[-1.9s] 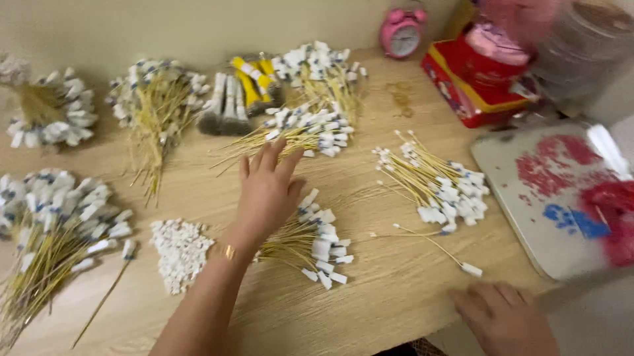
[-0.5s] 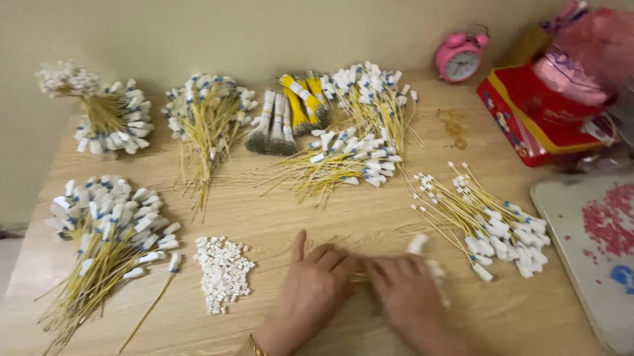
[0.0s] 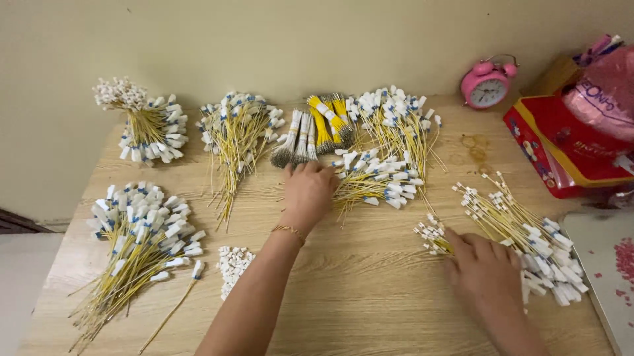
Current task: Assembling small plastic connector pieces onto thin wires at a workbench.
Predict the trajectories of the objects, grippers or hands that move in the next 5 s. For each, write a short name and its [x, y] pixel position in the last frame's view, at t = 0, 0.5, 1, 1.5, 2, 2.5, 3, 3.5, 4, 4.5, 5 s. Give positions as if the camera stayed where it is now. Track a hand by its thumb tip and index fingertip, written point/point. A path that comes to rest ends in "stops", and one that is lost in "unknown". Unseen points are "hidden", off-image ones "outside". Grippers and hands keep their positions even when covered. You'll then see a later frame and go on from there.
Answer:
bunch of yellow wires with white connectors on both ends: [475, 259] [458, 277] stops
yellow wire with white and blue plug: [322, 188] [330, 210] [328, 271] [342, 276] [347, 271] [340, 282] [337, 280] [340, 289] [350, 276] [345, 279] [343, 284]
left hand: [338, 177]/[329, 176] [343, 215]/[342, 207] [322, 282]/[330, 266] [322, 288]/[316, 258] [311, 286]/[318, 286] [314, 288]/[317, 290] [311, 287]/[318, 285] [310, 297]/[315, 297] [264, 253]/[257, 253] [305, 281]/[313, 270] [307, 287]/[312, 279]
right hand: [446, 263]/[451, 229] [371, 244]/[372, 215] [354, 273]/[348, 261] [385, 273]/[380, 259] [399, 270]/[393, 255] [329, 289]/[325, 285] [328, 286]/[323, 283] [333, 296]/[330, 296] [339, 284]/[335, 283] [336, 285]/[333, 288] [335, 289]/[333, 296]

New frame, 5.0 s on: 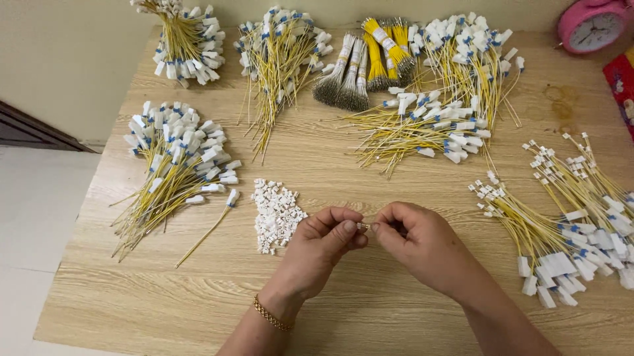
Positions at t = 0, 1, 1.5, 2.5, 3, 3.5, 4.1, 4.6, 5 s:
left hand: [351, 226]/[358, 219] [355, 226]/[363, 221] [354, 227]/[363, 223] [362, 232]/[369, 226] [347, 219]/[356, 213] [350, 222]/[353, 211] [354, 227]/[358, 214] [360, 235]/[360, 224] [353, 235]/[358, 226]
right hand: [381, 231]/[378, 238] [377, 236]/[382, 242] [377, 236]/[384, 239] [377, 236]/[380, 241] [377, 230]/[375, 225] [376, 236]/[381, 231] [382, 229]/[386, 228] [376, 235]/[378, 234] [380, 176]/[384, 178]

